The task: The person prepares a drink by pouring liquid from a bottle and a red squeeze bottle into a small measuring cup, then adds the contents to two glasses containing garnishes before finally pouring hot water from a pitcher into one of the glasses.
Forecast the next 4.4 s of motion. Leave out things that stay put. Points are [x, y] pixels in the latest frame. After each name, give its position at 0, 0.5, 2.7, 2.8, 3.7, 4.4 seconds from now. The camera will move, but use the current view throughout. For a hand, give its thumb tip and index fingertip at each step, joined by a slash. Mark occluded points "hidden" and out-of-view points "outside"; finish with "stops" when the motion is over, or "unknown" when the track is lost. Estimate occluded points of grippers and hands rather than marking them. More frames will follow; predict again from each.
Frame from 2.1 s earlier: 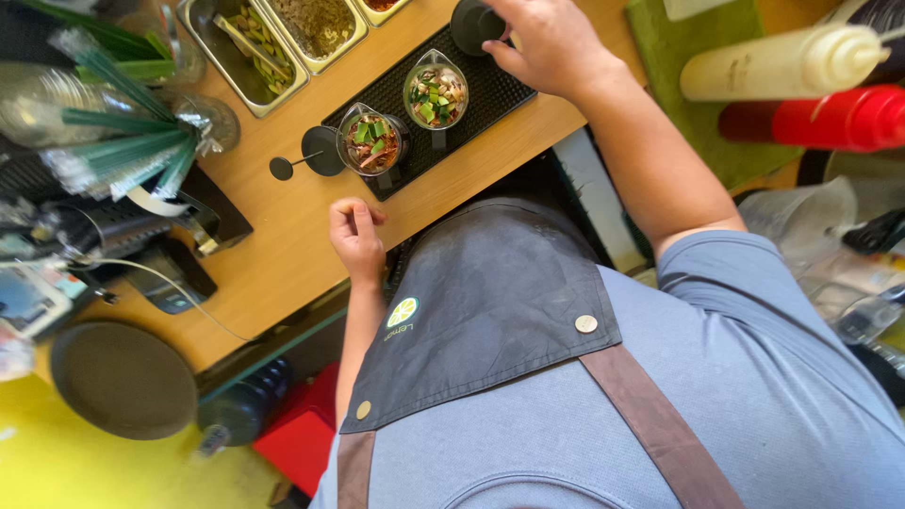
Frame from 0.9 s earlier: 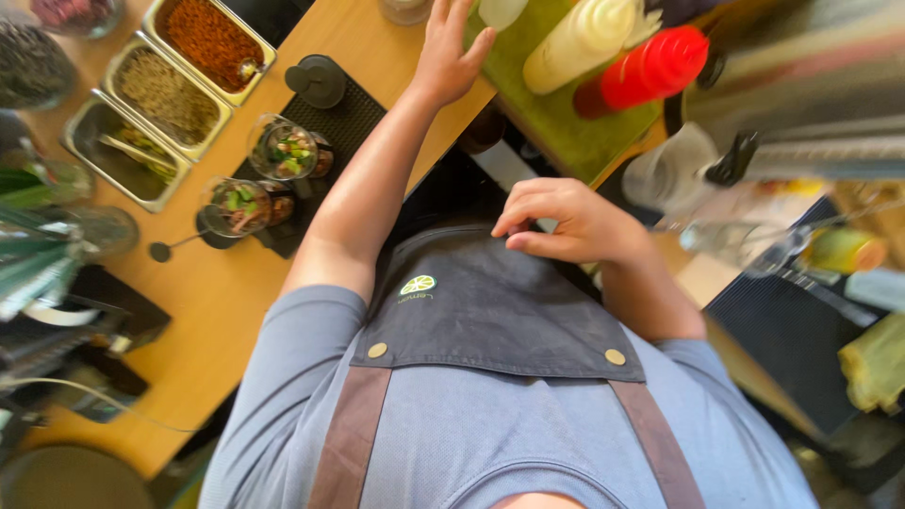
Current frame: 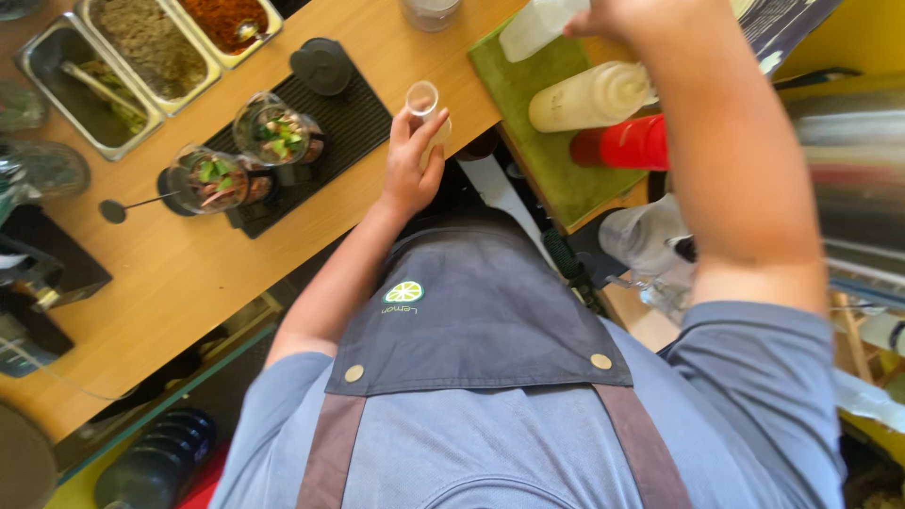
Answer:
translucent white flip-cap bottle: [509, 82] [495, 124] hidden hidden [436, 23] [424, 26]
small clear measuring cup: [423, 105] [351, 156] [211, 254] [213, 255] [224, 251] [221, 254]
left hand: [437, 148]/[444, 112] [410, 228]/[373, 169] [221, 293]/[228, 289] [223, 293]/[231, 291] [236, 287]/[239, 281] [238, 283]/[240, 278]

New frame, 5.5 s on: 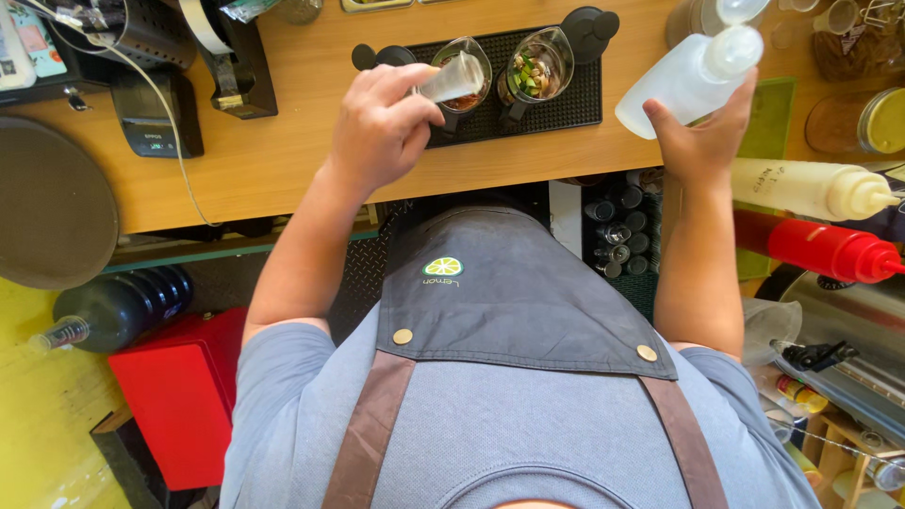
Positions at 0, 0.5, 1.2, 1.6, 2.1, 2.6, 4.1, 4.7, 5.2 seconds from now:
translucent white flip-cap bottle: [686, 82] [660, 91] stops
left hand: [424, 117]/[430, 117] [422, 95]/[431, 71] [417, 87]/[420, 70] [421, 89]/[425, 75] [432, 96]/[437, 80] [422, 92]/[423, 79] [428, 84]/[433, 65] [426, 91]/[435, 73] [427, 92]/[431, 72]
right hand: [650, 107]/[721, 56] [652, 103]/[707, 61] [666, 89]/[690, 77] [668, 86]/[697, 73] stops

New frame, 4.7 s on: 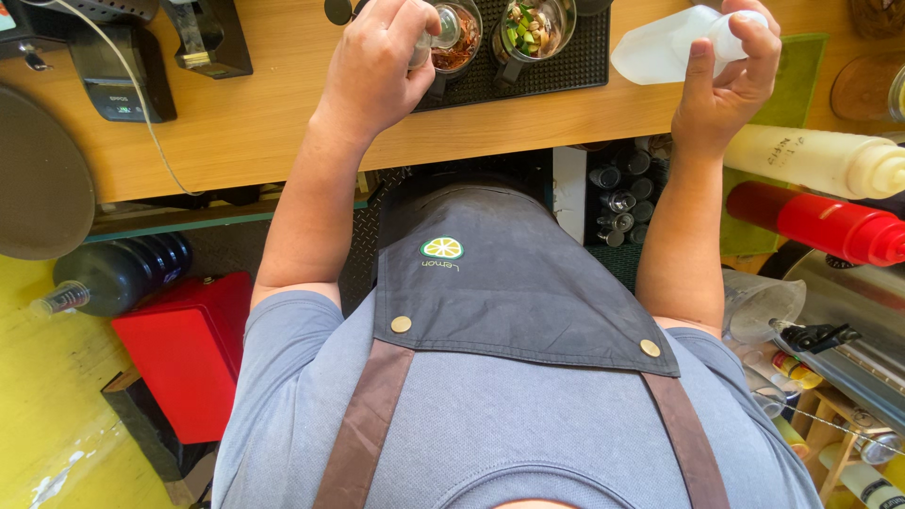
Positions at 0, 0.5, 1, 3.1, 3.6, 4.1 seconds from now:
translucent white flip-cap bottle: [676, 45] [675, 47] [672, 47] outside stops
small clear measuring cup: [437, 31] [437, 28] [433, 32] [736, 50] hidden hidden
left hand: [420, 50]/[429, 29] [421, 51]/[424, 27] [415, 53]/[420, 28] [724, 72]/[744, 37] unknown
right hand: [695, 40]/[730, 23] [693, 43]/[729, 27] [694, 41]/[725, 26] [827, 195]/[860, 180] [722, 253]/[723, 235] [693, 257]/[697, 240]

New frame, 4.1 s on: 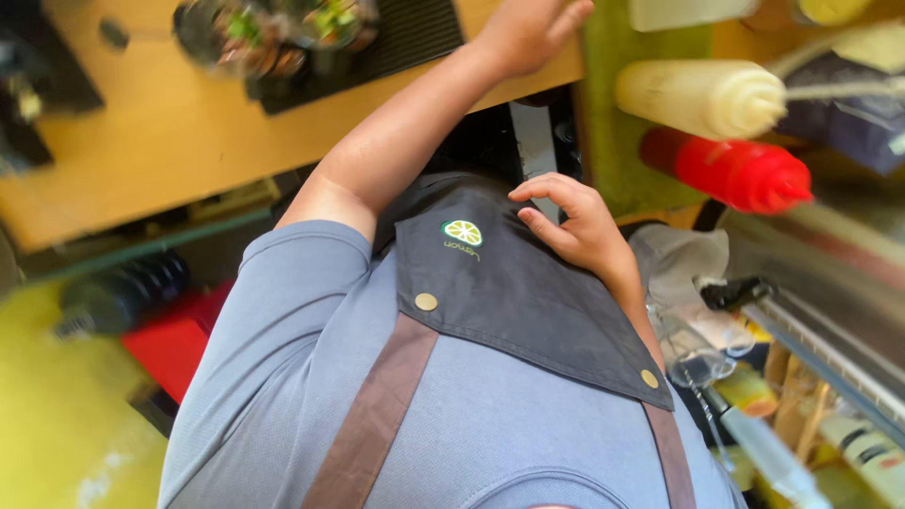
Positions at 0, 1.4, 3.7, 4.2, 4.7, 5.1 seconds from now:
small clear measuring cup: hidden hidden hidden hidden [840, 153] [760, 397]
left hand: [586, 10]/[579, 0] [409, 227]/[430, 220] unknown
right hand: [523, 215]/[519, 198] [394, 266]/[399, 254] [635, 234]/[636, 222] [639, 231]/[638, 221] [632, 271]/[628, 257] [613, 290]/[614, 281]

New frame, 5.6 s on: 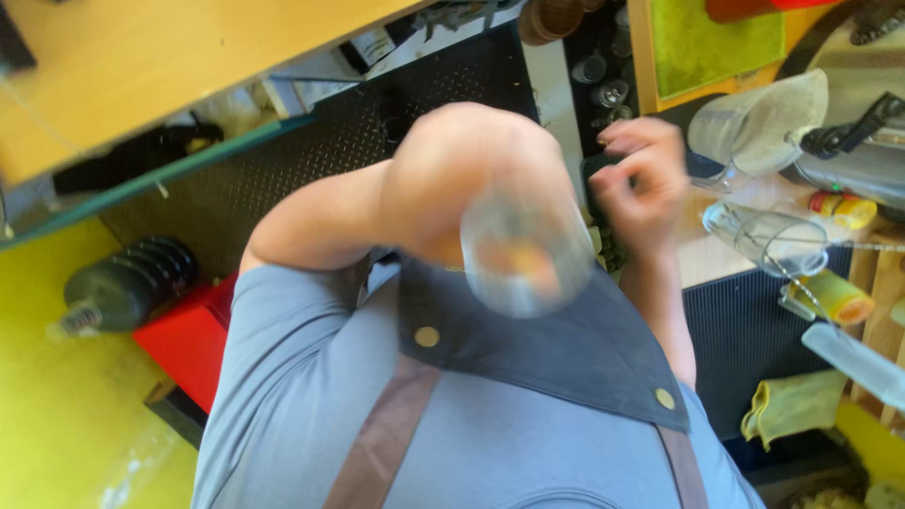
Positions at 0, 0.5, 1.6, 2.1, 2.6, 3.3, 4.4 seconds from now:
small clear measuring cup: [523, 252] [416, 117] [676, 206] outside outside outside outside
red squeeze bottle: [749, 7] hidden outside outside outside outside outside
left hand: [530, 240]/[534, 211] [437, 148]/[425, 141] [650, 238]/[692, 210] outside outside outside [462, 6]/outside

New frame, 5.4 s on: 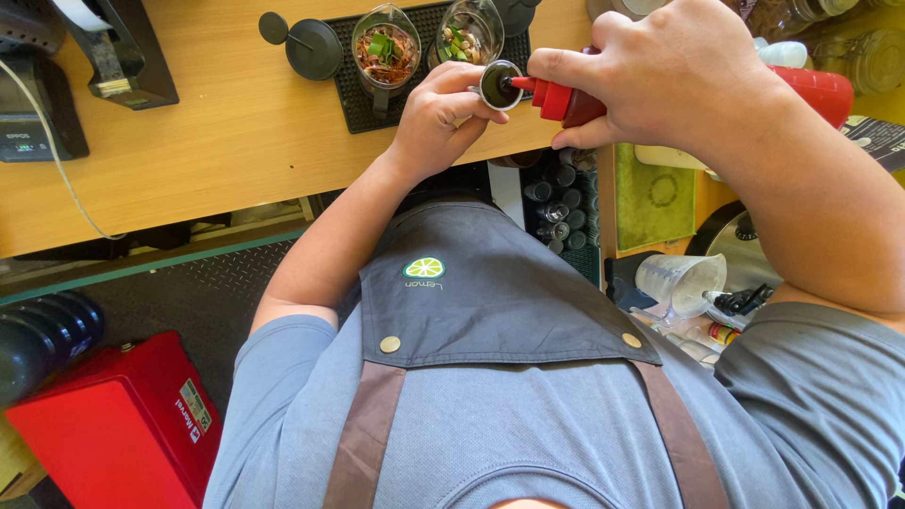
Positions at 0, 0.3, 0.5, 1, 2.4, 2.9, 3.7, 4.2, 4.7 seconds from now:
small clear measuring cup: [498, 86] [496, 85] [495, 85] [492, 83] [461, 83] [443, 67] [459, 79] [469, 55] [469, 71]
red squeeze bottle: [686, 96] [672, 100] [643, 106] [557, 128] [608, 74] [601, 75] [607, 73] [606, 75] [638, 73]
left hand: [488, 118]/[500, 116] [487, 115]/[498, 114] [486, 116]/[497, 113] [482, 115]/[495, 113] [438, 76]/[464, 52] [406, 46]/[448, 32] [461, 123]/[471, 95] [446, 109]/[467, 96] [469, 129]/[476, 108]
right hand: [563, 147]/[541, 61] [559, 151]/[537, 66] [555, 150]/[539, 68] [527, 157]/[541, 67] [583, 84]/[657, 44] [576, 90]/[652, 45] [581, 89]/[656, 45] [575, 93]/[654, 45] [611, 101]/outside

